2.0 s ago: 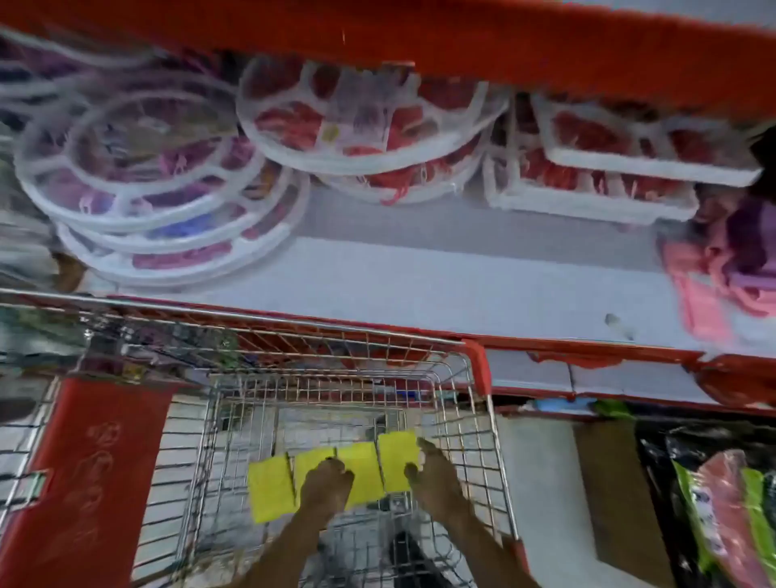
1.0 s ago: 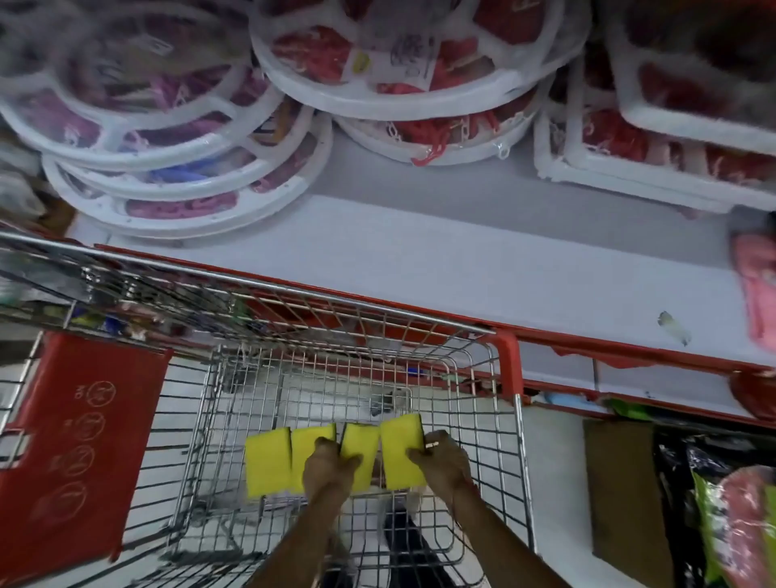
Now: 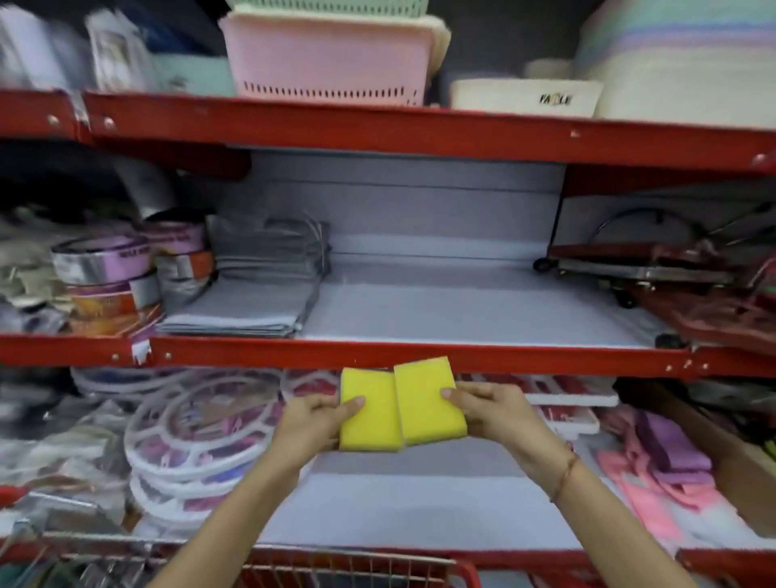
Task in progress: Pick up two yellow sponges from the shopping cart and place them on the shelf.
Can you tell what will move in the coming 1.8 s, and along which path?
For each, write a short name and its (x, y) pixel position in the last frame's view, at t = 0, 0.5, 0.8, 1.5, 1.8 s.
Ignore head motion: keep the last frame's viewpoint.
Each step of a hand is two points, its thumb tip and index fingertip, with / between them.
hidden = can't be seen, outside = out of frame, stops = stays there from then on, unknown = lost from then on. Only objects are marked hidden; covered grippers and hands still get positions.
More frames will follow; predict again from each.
yellow sponge: (370, 410) (374, 304) (374, 318) (372, 329) (372, 329)
yellow sponge: (428, 400) (433, 307) (422, 322) (414, 330) (414, 330)
left hand: (363, 407)/(349, 419) (368, 295)/(350, 313) (371, 309)/(346, 327) (350, 304)/(349, 313) (332, 383)/(338, 385)
right hand: (444, 396)/(438, 394) (443, 298)/(444, 302) (428, 315)/(436, 318) (423, 312)/(422, 314) (399, 389)/(394, 389)

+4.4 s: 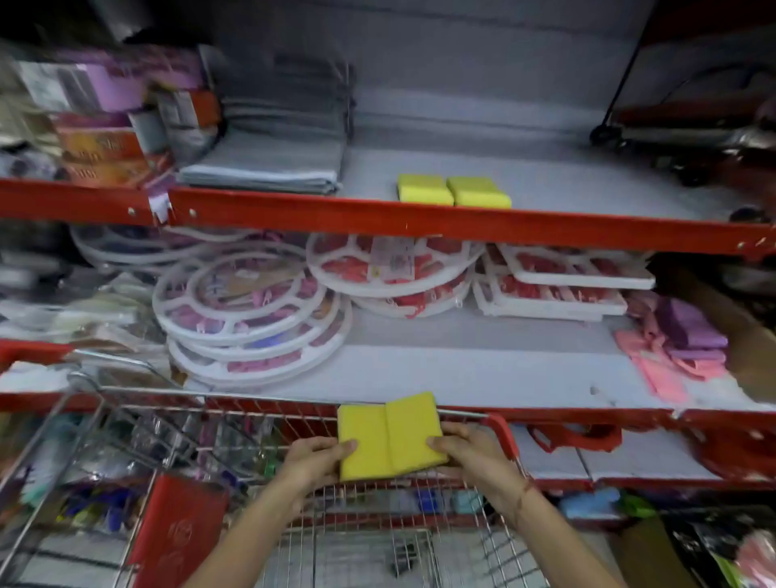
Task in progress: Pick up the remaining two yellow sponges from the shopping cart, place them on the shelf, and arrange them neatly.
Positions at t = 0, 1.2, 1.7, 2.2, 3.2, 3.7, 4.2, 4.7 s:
yellow sponge: (424, 190) (424, 190) (424, 190) (432, 191) (449, 194) stops
yellow sponge: (479, 193) (479, 193) (479, 193) (477, 195) (493, 197) (495, 196) (502, 196) (502, 196)
yellow sponge: (364, 441) (549, 169) (556, 191) stops
yellow sponge: (415, 433) (598, 176) (603, 194) stops
left hand: (356, 450)/(350, 453) (543, 168)/(501, 157) (530, 174)/(506, 162) (440, 171)/(427, 170) (461, 192)/(446, 179) (484, 179)/(465, 164) (489, 192)/(476, 181) (496, 189)/(480, 175)
right hand: (428, 445)/(428, 434) (608, 180)/(611, 173) (608, 185)/(607, 182) (482, 178)/(479, 189) (486, 195)/(478, 190) (509, 168)/(498, 161) (538, 194)/(529, 199) (536, 193)/(526, 186)

